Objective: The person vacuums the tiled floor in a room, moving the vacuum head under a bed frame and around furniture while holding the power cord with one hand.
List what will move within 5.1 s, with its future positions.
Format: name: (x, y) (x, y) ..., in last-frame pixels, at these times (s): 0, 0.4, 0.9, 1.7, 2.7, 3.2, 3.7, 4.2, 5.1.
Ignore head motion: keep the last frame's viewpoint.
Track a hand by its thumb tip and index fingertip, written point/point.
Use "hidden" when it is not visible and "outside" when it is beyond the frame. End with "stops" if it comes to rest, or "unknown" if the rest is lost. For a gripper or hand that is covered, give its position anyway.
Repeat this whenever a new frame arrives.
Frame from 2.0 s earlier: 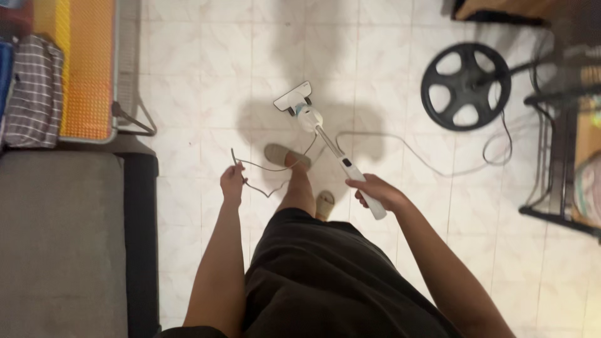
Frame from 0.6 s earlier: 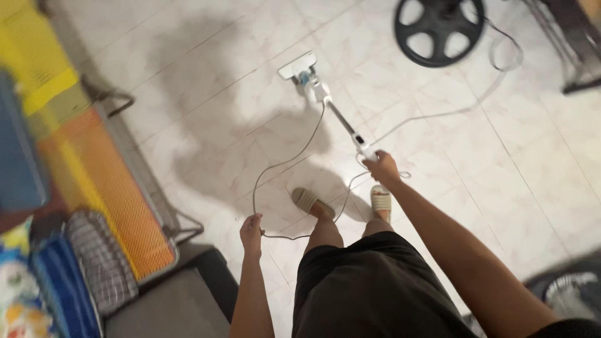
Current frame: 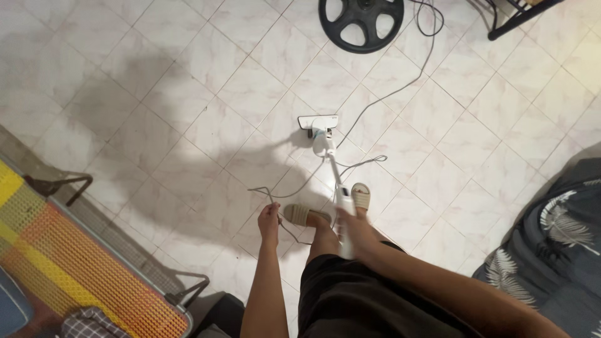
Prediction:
white stick vacuum cleaner: (334, 167) (335, 114) (350, 85) (379, 58) outside outside outside outside outside
gray vacuum power cord: (271, 199) (258, 214) (277, 210) (303, 123) (237, 21) (258, 49) (335, 57) (331, 65) (275, 84)
left hand: (276, 203)/(280, 206) (263, 219)/(266, 219) (284, 214)/(284, 216) (309, 124)/(307, 130) (244, 22)/(247, 32) (264, 49)/(264, 56) (340, 58)/(338, 64) (332, 66)/(330, 68) (280, 83)/(280, 89)
right hand: (338, 209)/(340, 214) (322, 143)/(321, 149) (335, 110)/(336, 113) (411, 102)/(410, 103) outside outside outside outside outside

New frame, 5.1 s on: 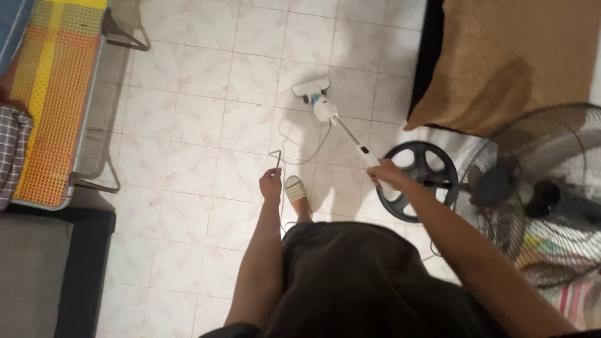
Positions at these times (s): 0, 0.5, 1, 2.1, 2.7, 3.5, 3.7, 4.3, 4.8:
white stick vacuum cleaner: (344, 129) (342, 147) (361, 163) (255, 31) outside outside outside outside outside
gray vacuum power cord: (278, 164) (275, 173) (284, 185) (215, 105) (216, 79) (176, 52) (152, 46) (150, 5) (150, 4)
left hand: (279, 168)/(278, 170) (278, 178)/(278, 177) (283, 188)/(284, 190) (217, 106)/(218, 112) (218, 76)/(222, 88) (179, 52)/(185, 58) (155, 45)/(161, 53) (152, 4)/(154, 12) (153, 3)/(156, 8)
right hand: (368, 172)/(371, 172) (375, 190)/(376, 189) (417, 199)/(410, 192) (303, 47)/(306, 49) outside (206, 1)/(213, 3) outside outside outside

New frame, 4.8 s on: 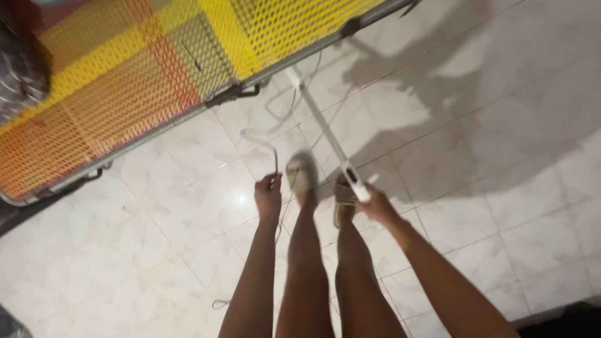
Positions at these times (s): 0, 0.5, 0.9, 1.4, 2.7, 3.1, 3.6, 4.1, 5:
white stick vacuum cleaner: (322, 125) (306, 93) (301, 84) (337, 121) (341, 145) (325, 90) (347, 73) (409, 92) (428, 232)
gray vacuum power cord: (276, 167) (284, 126) (278, 134) (286, 175) (302, 181) (287, 112) (299, 109) (312, 124) (388, 252)
left hand: (278, 177)/(278, 175) (282, 137)/(282, 135) (276, 143)/(274, 144) (289, 184)/(287, 188) (303, 192)/(309, 192) (287, 124)/(291, 120) (298, 128)/(301, 125) (309, 146)/(309, 144) (383, 237)/(382, 233)
right hand: (358, 204)/(362, 184) (308, 115)/(315, 100) (295, 90)/(299, 80) (368, 190)/(377, 180) (354, 231)/(360, 230) (325, 114)/(333, 114) (339, 74)/(342, 73) (428, 142)/(436, 137) outside

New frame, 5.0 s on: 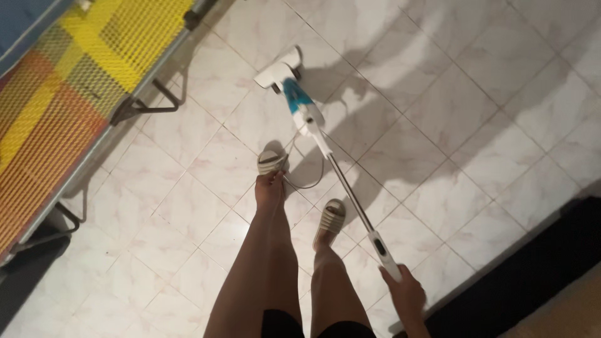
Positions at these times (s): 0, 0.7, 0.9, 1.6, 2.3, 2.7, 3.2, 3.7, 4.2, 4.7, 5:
white stick vacuum cleaner: (330, 158) (291, 49) (307, 46) (366, 38) outside outside outside (291, 4) (338, 27) (310, 5) outside
gray vacuum power cord: (293, 185) (260, 108) (274, 98) (335, 90) (290, 45) (275, 17) (269, 19) (275, 25) (286, 21) (281, 30) (252, 43)
left hand: (281, 172)/(282, 170) (261, 117)/(261, 116) (274, 108)/(275, 108) (326, 99)/(325, 100) (294, 53)/(293, 55) (279, 24)/(281, 27) (271, 25)/(273, 27) (278, 32)/(279, 33) (288, 27)/(293, 30) (281, 35)/(283, 41) (255, 48)/(259, 52)
right hand: (381, 269)/(392, 271) (340, 132)/(355, 138) (364, 139)/(379, 146) (451, 131)/(456, 131) (371, 50)/(382, 51) (311, 15)/(321, 15) outside (290, 8)/outside (396, 55)/(392, 42) (326, 16)/(326, 7) outside

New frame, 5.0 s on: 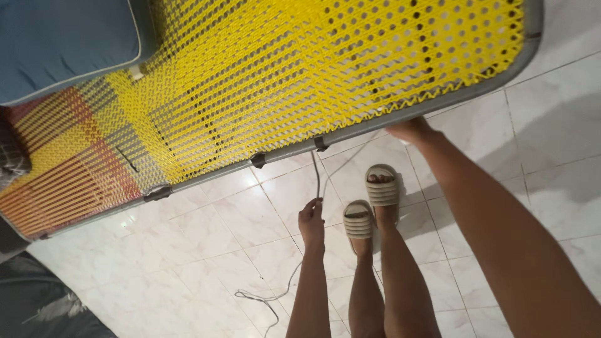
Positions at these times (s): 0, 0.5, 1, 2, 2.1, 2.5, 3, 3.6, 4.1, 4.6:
white stick vacuum cleaner: (402, 139) (358, 135) (403, 196) outside outside outside outside outside outside outside
gray vacuum power cord: (318, 188) (317, 201) (314, 262) outside outside outside outside outside outside outside
left hand: (319, 202)/(322, 200) (316, 218)/(315, 214) (307, 277)/(307, 276) outside outside outside outside outside outside outside
right hand: (379, 115)/(377, 103) (352, 144)/(361, 128) (438, 288)/(449, 265) outside outside outside outside outside outside outside

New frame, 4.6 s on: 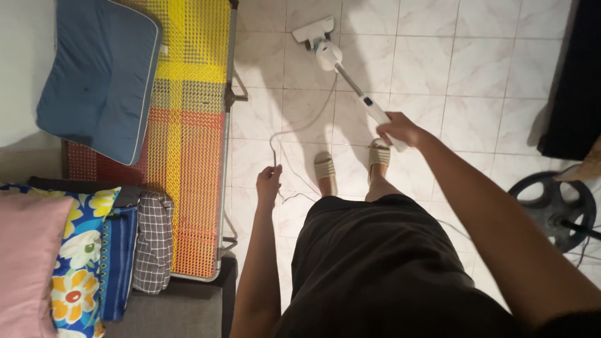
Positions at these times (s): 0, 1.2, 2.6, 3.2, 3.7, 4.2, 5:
white stick vacuum cleaner: (347, 78) (333, 129) (395, 95) (346, 139) (428, 92) (492, 44) (409, 83)
gray vacuum power cord: (275, 160) (287, 138) (287, 107) (298, 120) (320, 99) (366, 54) (378, 35)
left hand: (281, 167)/(282, 174) (296, 143)/(297, 148) (285, 113)/(284, 121) (302, 130)/(293, 135) (318, 106)/(313, 112) (369, 62)/(363, 68) (378, 41)/(370, 48)
right hand: (378, 132)/(376, 127) (317, 133)/(319, 139) (381, 157)/(389, 158) (312, 154)/(304, 157) (396, 125)/(390, 136) (461, 79)/(456, 93) (374, 75)/(361, 79)

